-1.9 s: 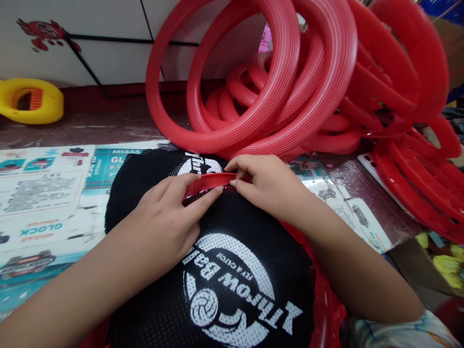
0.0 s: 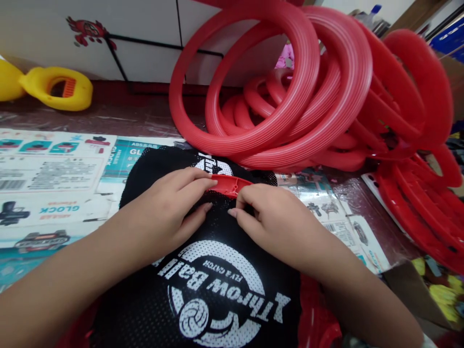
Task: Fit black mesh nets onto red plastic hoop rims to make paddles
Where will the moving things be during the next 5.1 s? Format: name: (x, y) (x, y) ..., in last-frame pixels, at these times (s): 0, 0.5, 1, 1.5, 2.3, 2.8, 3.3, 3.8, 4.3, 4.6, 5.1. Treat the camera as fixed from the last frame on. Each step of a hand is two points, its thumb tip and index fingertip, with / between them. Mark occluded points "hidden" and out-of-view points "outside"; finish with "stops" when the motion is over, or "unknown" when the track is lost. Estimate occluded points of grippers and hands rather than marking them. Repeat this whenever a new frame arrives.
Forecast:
red plastic hoop rim with pegs: (199, 304) (201, 303) (204, 300) (202, 300) (189, 309) (181, 313) (188, 317) (192, 314) stops
black mesh net with white logo: (204, 288) (206, 289) (209, 288) (209, 287) (198, 298) (194, 303) (194, 304) (197, 299) stops
left hand: (208, 200)/(218, 185) (208, 199)/(220, 184) (209, 204)/(226, 190) (207, 204)/(224, 192) (207, 205)/(215, 188) (199, 216)/(206, 188) (217, 195)/(218, 195) (212, 187)/(208, 196) (212, 187)/(204, 198) (208, 182)/(208, 186) (205, 186)/(208, 189)
right hand: (234, 208)/(242, 217) (239, 196)/(229, 194) (241, 183)/(234, 179) (248, 189)/(239, 185) (238, 211)/(250, 216) (230, 208)/(235, 214) (230, 195)/(213, 190) (227, 193)/(222, 198) (226, 194)/(221, 200) (233, 192)/(223, 182) (235, 190)/(226, 179)

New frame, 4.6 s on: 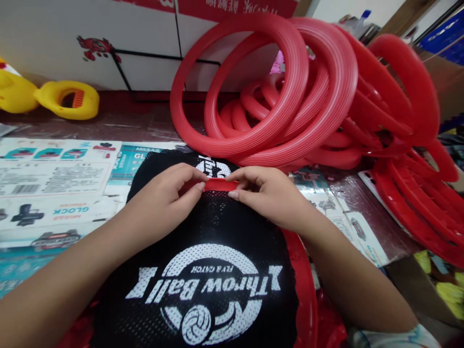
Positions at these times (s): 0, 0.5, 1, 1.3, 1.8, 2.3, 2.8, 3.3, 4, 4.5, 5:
left hand: (207, 181)/(208, 186) (205, 185)/(207, 189) (208, 198)/(211, 190) (204, 198)/(208, 191) (205, 196)/(211, 190) (206, 194)/(212, 189) (204, 197)/(206, 196) (204, 197)/(205, 196) (205, 196)/(213, 187) (206, 198)/(212, 190) (209, 201)/(210, 190)
right hand: (231, 190)/(221, 181) (233, 189)/(224, 178) (238, 183)/(234, 183) (245, 205)/(249, 209) (247, 197)/(249, 205) (248, 195)/(251, 203) (257, 219)/(267, 217) (264, 212)/(268, 216) (266, 209)/(268, 213) (271, 214)/(274, 218) (273, 195)/(269, 202)

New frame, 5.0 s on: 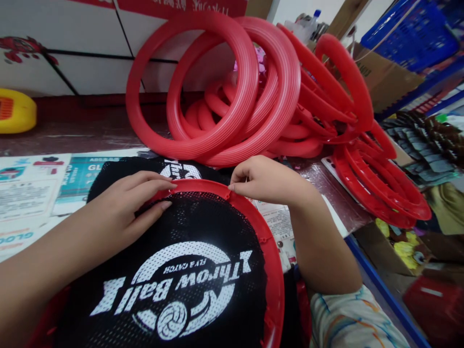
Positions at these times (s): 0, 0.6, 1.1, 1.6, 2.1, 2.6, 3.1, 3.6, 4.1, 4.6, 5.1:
red plastic hoop rim with pegs: (161, 300) (165, 298) (164, 302) (176, 293) (185, 295) (149, 299) hidden hidden hidden hidden hidden
black mesh net with white logo: (173, 287) (175, 287) (176, 286) (187, 274) (187, 281) (158, 274) (52, 207) hidden hidden hidden hidden
left hand: (172, 201)/(177, 190) (170, 203)/(182, 188) (171, 203)/(179, 192) (106, 160)/(120, 160) unknown
right hand: (239, 187)/(237, 194) (213, 196)/(207, 196) (200, 193)/(193, 191) (202, 191)/(192, 181) (195, 172)/(190, 167) (162, 157)/(168, 140) unknown

